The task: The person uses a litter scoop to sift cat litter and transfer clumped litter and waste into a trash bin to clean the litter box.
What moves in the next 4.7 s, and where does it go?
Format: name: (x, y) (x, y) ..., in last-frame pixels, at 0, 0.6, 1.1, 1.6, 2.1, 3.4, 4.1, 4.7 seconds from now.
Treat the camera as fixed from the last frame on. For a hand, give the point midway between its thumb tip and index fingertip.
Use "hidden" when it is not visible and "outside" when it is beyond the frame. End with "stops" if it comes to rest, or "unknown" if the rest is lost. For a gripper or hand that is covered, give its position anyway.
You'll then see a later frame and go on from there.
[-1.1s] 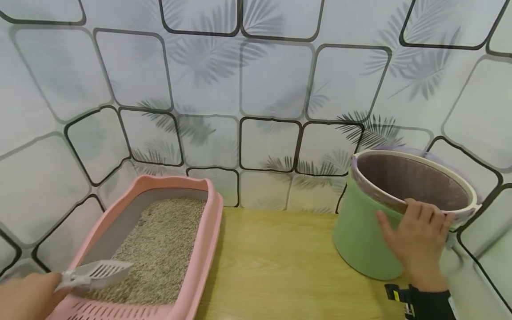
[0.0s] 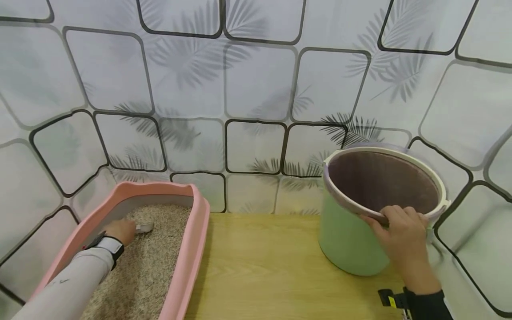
white slotted litter scoop: hidden hidden (140, 222) (142, 219) (137, 208) (122, 198) (128, 203) (126, 206)
green trash bin with liner: (374, 211) (333, 237) (318, 243) stops
right hand: (373, 223) (341, 254) (330, 268) stops

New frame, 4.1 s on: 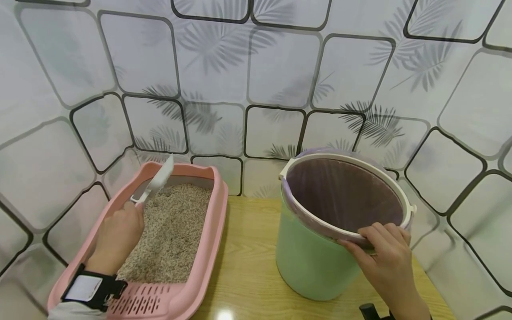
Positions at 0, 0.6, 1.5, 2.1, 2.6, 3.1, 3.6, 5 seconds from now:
white slotted litter scoop: (157, 182) (155, 185) (140, 177) (183, 146) (320, 158) (340, 177) (285, 132) hidden
green trash bin with liner: (334, 224) (335, 224) (337, 225) (340, 227) (347, 230) (347, 228) (338, 226) (334, 218)
left hand: (136, 213) (135, 213) (121, 206) (162, 174) (285, 160) (311, 167) (243, 137) unknown

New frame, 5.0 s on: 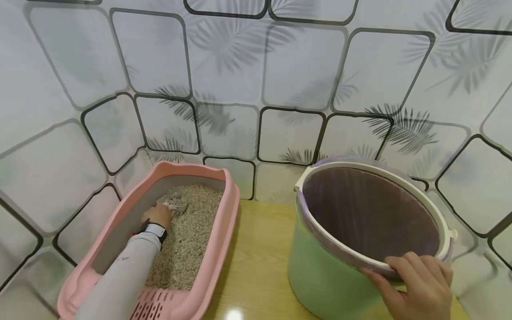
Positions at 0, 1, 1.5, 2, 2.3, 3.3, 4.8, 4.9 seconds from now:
white slotted litter scoop: hidden (175, 195) (160, 184) (158, 173) (157, 172) (153, 171) (151, 175) (149, 177)

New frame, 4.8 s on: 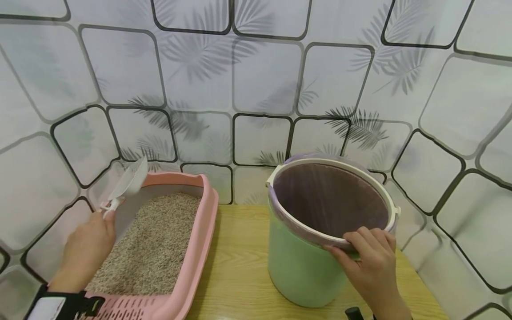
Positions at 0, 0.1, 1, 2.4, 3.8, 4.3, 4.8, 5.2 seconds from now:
white slotted litter scoop: (128, 183) (126, 185) (221, 147) (241, 147) (177, 246) (178, 232) (180, 221) (179, 214)
left hand: (107, 220) (105, 220) (186, 170) (198, 161) (167, 236) unknown

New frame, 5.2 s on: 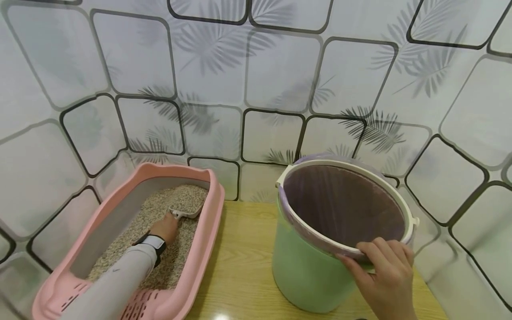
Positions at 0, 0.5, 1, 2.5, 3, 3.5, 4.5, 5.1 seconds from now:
white slotted litter scoop: (186, 209) (184, 200) (177, 200) (164, 176) (163, 171) (158, 163) (153, 178) (145, 181)
left hand: (170, 224) (168, 221) (162, 222) (148, 209) (147, 203) (144, 198) (133, 204) (127, 205)

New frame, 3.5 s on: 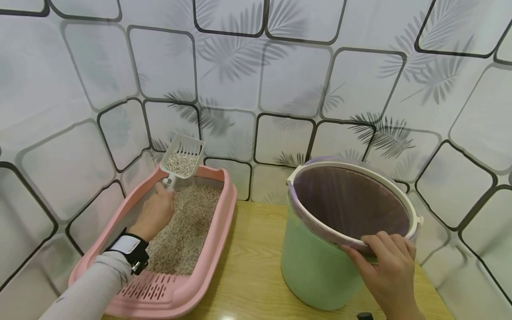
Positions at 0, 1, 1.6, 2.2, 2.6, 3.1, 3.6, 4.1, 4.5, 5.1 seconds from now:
white slotted litter scoop: (180, 161) (175, 175) (169, 177) stops
left hand: (167, 192) (158, 198) (153, 197) (151, 197) (155, 201) (157, 201) (150, 200) (149, 199) (156, 190) (154, 200)

